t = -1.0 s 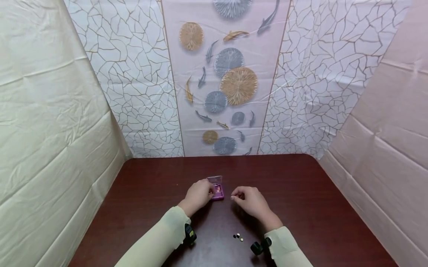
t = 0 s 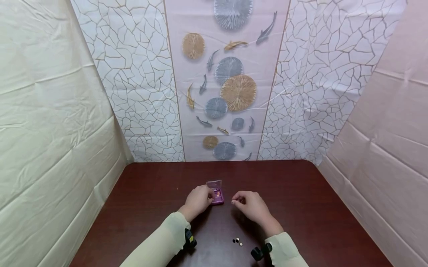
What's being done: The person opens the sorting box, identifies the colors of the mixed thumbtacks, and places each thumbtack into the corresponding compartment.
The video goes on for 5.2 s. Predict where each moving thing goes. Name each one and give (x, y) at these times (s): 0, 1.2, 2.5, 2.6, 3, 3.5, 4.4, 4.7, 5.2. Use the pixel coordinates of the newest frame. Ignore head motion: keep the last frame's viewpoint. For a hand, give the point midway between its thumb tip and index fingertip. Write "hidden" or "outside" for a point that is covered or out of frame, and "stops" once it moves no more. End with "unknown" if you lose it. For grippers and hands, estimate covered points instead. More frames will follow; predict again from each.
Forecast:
green thumbtack: (190, 246) (190, 246) (194, 244) (195, 243) (197, 237) (207, 204) (212, 197) stops
left hand: (218, 198) (200, 235) (199, 242) (200, 241) (202, 234) (212, 202) (216, 196) (216, 196) (213, 198)

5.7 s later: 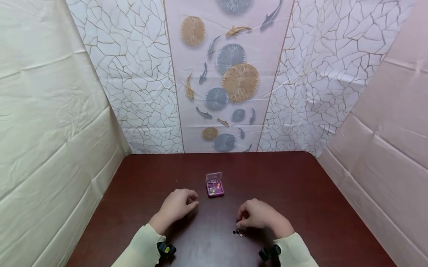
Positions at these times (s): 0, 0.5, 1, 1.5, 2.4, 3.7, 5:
gold thumbtack: (237, 231) (235, 231) (233, 231) (238, 225) (237, 216) (226, 192) (218, 191)
right hand: (242, 220) (240, 230) (239, 229) (243, 223) (241, 213) (231, 190) (221, 189)

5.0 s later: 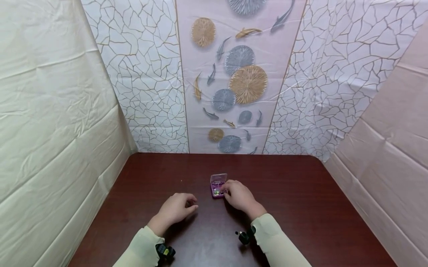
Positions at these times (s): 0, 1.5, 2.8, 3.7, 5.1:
gold thumbtack: (237, 233) (237, 233) (233, 225) (234, 220) (224, 190)
right hand: (226, 190) (241, 229) (239, 221) (239, 217) (230, 187)

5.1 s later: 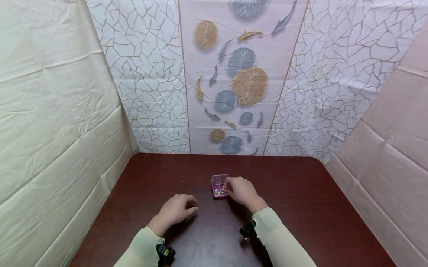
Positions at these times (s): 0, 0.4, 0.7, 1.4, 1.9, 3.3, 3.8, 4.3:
gold thumbtack: (240, 232) (240, 232) (240, 232) (240, 232) (240, 232) (241, 230) (238, 222) (229, 198)

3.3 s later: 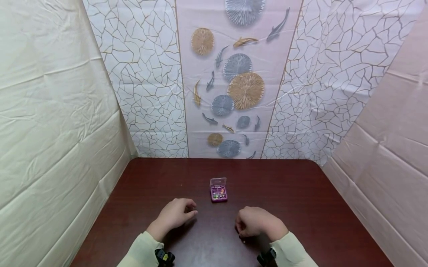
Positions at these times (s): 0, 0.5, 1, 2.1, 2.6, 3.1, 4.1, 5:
gold thumbtack: (239, 233) (236, 225) (227, 201) (222, 196) stops
right hand: (246, 232) (242, 222) (232, 201) (226, 195) (226, 195) (226, 195) (237, 199) (251, 240)

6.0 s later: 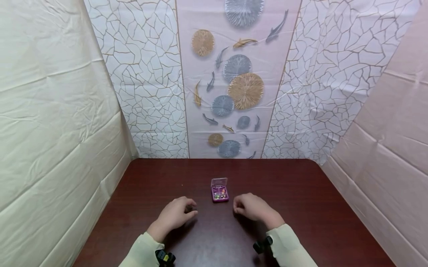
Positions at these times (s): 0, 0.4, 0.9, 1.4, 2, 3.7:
gold thumbtack: (235, 210) (228, 195) (226, 194) (224, 196) (224, 196) hidden
left hand: (202, 208) (201, 208) (202, 205) (206, 187) (216, 177) unknown
right hand: (239, 209) (231, 195) stops

